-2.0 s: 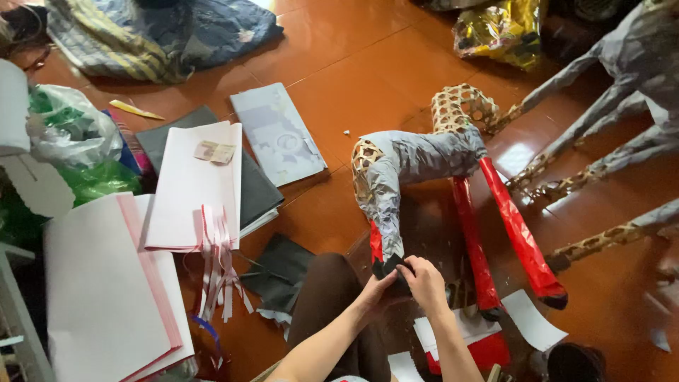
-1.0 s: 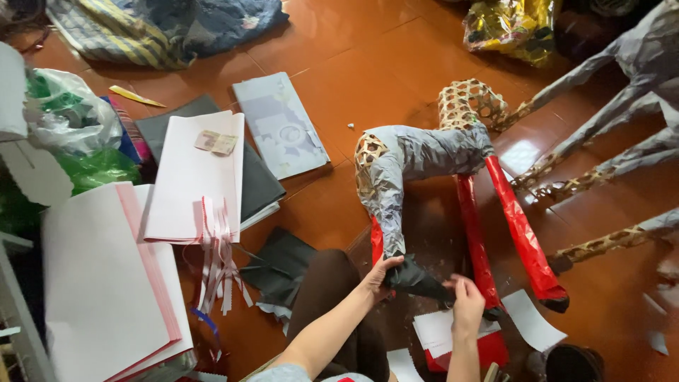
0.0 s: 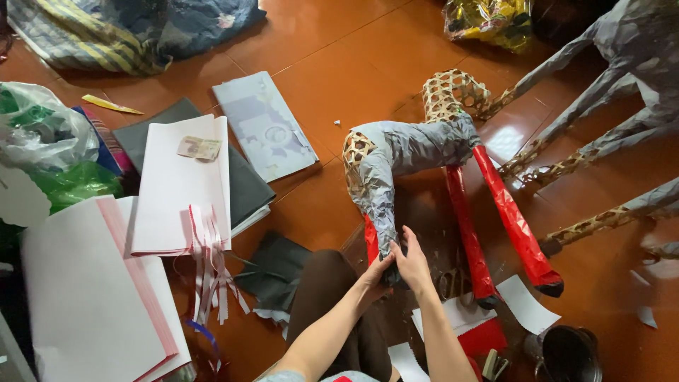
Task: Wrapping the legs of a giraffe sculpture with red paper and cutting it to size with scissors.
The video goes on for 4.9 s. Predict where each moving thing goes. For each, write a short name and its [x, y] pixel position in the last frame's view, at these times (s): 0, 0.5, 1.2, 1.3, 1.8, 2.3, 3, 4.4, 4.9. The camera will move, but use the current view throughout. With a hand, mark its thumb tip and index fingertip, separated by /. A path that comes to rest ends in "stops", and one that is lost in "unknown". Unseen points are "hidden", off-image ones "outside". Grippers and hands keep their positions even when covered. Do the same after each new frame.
small woven giraffe sculpture with red legs: [412, 154] [409, 154] [411, 157] [411, 156] [413, 159] [413, 162] [433, 164] [411, 149] [410, 152]
black paper piece: [393, 272] [389, 274] [376, 264] [377, 264] [376, 265] [381, 266] [394, 270] [376, 268] hidden
long red paper strip: hidden hidden outside outside outside outside outside [433, 262] [414, 265]
left hand: [396, 253]/[396, 252] [389, 252]/[393, 243] [376, 247]/[381, 241] [375, 248]/[380, 246] [375, 248]/[383, 241] [375, 250]/[384, 245] [385, 251]/[394, 245] [381, 242]/[386, 245] [377, 248]/[379, 250]
right hand: [391, 243]/[404, 226] [370, 237]/[390, 208] outside outside/[438, 376] outside [534, 366]/[534, 363] [605, 362]/[606, 376] [383, 256]/[375, 239] [374, 263]/[369, 245]

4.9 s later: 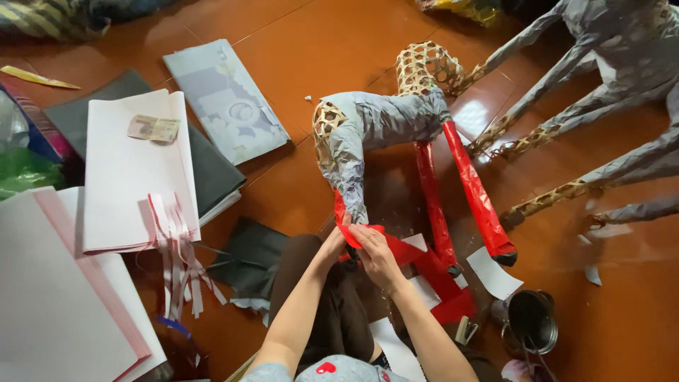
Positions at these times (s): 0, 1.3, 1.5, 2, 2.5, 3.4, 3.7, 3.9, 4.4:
small woven giraffe sculpture with red legs: [387, 127] [389, 131] [389, 131] [389, 131] [389, 131] [361, 163] [385, 129] stops
long red paper strip: [395, 246] [377, 237] [377, 236] [372, 232] [380, 231] [379, 238] [393, 252] [361, 246] [357, 243]
left hand: [355, 230]/[357, 231] [342, 235]/[342, 236] [345, 235]/[333, 236] [339, 230]/[344, 231] [356, 230]/[348, 228] [378, 244]/[368, 234] [359, 239]/[363, 238] [344, 237]/[364, 244] [347, 250]/[332, 232]
right hand: [354, 247]/[349, 229] [391, 240]/[397, 251] [393, 242]/[395, 246] [387, 238]/[388, 236] [390, 239]/[391, 244] [374, 243]/[385, 222] [361, 233]/[381, 216] [346, 237]/[371, 217] [351, 229]/[355, 220]

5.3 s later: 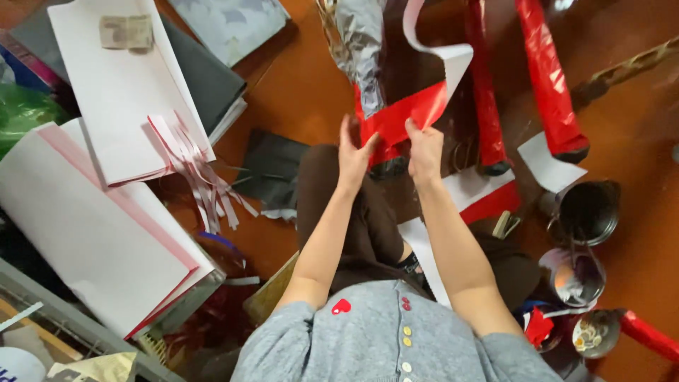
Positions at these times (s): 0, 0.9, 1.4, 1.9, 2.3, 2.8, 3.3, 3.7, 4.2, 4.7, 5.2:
small woven giraffe sculpture with red legs: [366, 27] [367, 54] [373, 52] [373, 41] [375, 9] outside outside outside outside outside outside
long red paper strip: [405, 117] [406, 121] [389, 143] [352, 129] [399, 101] [405, 101] [372, 128] [369, 118] [394, 119] [389, 118] [374, 117]
brass-handled scissors: [463, 152] [463, 152] [463, 152] [463, 152] [463, 152] [463, 152] [463, 152] [463, 152] [463, 152] [463, 152] [435, 141]
left hand: [379, 134]/[348, 113] [396, 131]/[388, 121] [374, 123]/[391, 130] [317, 122]/[283, 110] [441, 103]/[444, 57] [397, 122]/[366, 100] [404, 118]/[366, 98] [348, 84]/[308, 57] [384, 88]/[384, 61] [400, 78]/[397, 67] [376, 72]/[374, 57]
right hand: [405, 117]/[403, 126] [418, 129]/[411, 118] [369, 118]/[375, 116] [371, 115]/[376, 113] [374, 120]/[395, 106] [395, 115]/[402, 133] [357, 100]/[363, 104] [366, 93]/[368, 88] [531, 193]/[539, 189] [544, 231]/[556, 228] [493, 217]/[491, 215]

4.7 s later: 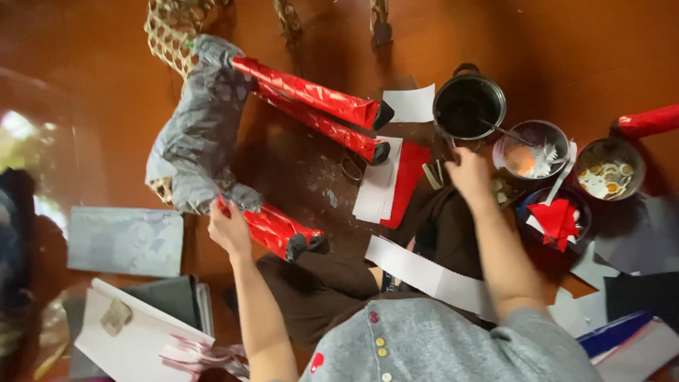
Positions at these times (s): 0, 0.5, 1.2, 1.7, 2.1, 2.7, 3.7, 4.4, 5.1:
small woven giraffe sculpture with red legs: [207, 127] [181, 154] [180, 162] [177, 166] [180, 162] [188, 182] [182, 173] [169, 159] [165, 167]
black paper piece: [296, 247] [288, 256] [286, 276] [278, 282] [284, 273] [280, 269] [275, 271] [271, 277] [261, 280]
long red paper strip: [255, 225] [242, 236] [247, 248] [242, 254] [247, 252] [239, 244] [239, 230] [239, 252] [228, 256]
brass-handled scissors: [353, 166] [321, 185] [273, 214] [281, 192] [310, 179] [353, 160] stops
left hand: [230, 202]/[223, 199] [221, 211]/[212, 204] [239, 228]/[218, 211] [237, 234]/[212, 213] [236, 232]/[212, 212] [189, 229]/[218, 210] [243, 219]/[237, 219] [246, 213]/[229, 219] [248, 247]/[252, 229]
right hand: [447, 162]/[454, 150] [411, 188]/[408, 188] [260, 247]/[246, 244] [257, 230]/[245, 225] [302, 233]/[287, 231] [501, 138]/[493, 135] [265, 197]/[270, 202] [206, 232]/[235, 220] [203, 215]/[218, 216]

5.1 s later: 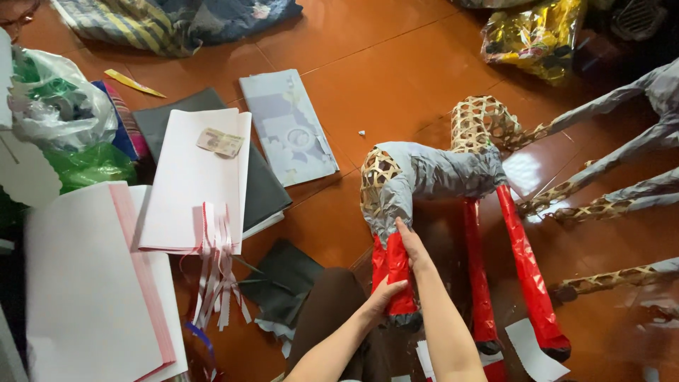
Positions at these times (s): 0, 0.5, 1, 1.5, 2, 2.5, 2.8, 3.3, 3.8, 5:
small woven giraffe sculpture with red legs: [435, 178] [451, 173] [443, 131] [451, 138] [424, 178] [389, 183] [432, 148] stops
black paper piece: [405, 319] [448, 320] [509, 346] outside [437, 360] [397, 341] [404, 328] stops
long red paper strip: [399, 271] [436, 268] [491, 256] [480, 320] [451, 297] [420, 275] [429, 275] stops
white-backed paper strip with serrated edges: [401, 379] [401, 379] [401, 379] [401, 379] [401, 379] outside outside outside outside outside
brass-handled scissors: [467, 319] [467, 319] [467, 319] [467, 319] [467, 319] [467, 319] [467, 319] [472, 311] [485, 310] outside
left hand: [408, 282]/[411, 272] [400, 282]/[387, 254] [396, 274]/[396, 248] [377, 295]/[375, 236] [367, 273]/[365, 226] [329, 276]/[329, 281] [421, 381]/[428, 346] [416, 359]/[417, 347] [428, 357]/[430, 348] [401, 327]/[401, 306]
right hand: [397, 218]/[390, 226] [418, 250]/[423, 233] [498, 248]/[489, 216] [484, 312]/[457, 272] [454, 293]/[434, 268] outside outside/[431, 379] [475, 327]/[492, 321] [487, 330]/[499, 313] outside

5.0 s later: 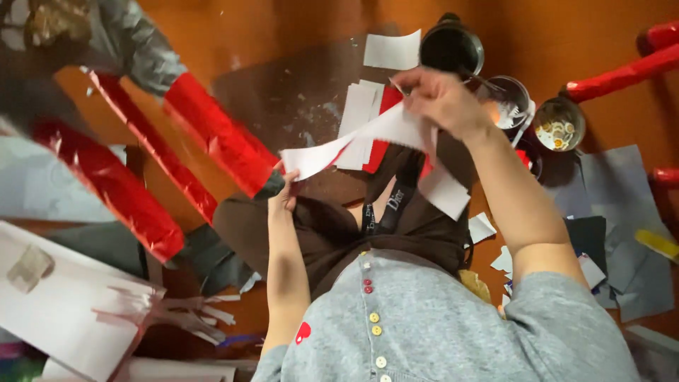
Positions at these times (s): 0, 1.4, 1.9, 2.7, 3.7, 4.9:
white-backed paper strip with serrated edges: [377, 133] [332, 183] [337, 201] [340, 196] [315, 106] [322, 124]
brass-handled scissors: [403, 91] [406, 105] stops
thin-handled glue brush: [483, 82] [483, 82] [483, 82] [483, 82] hidden [462, 64]
left hand: [298, 171]/[286, 158] [343, 183]/[337, 187] [338, 186]/[339, 188] [332, 190]/[340, 182] [332, 178]/[325, 166] [315, 170]/[313, 168]
right hand: [405, 103]/[393, 86] [342, 183]/[347, 183] [325, 180]/[334, 190] [347, 163]/[350, 171] [320, 71]/[324, 55] [474, 83]/[473, 79]

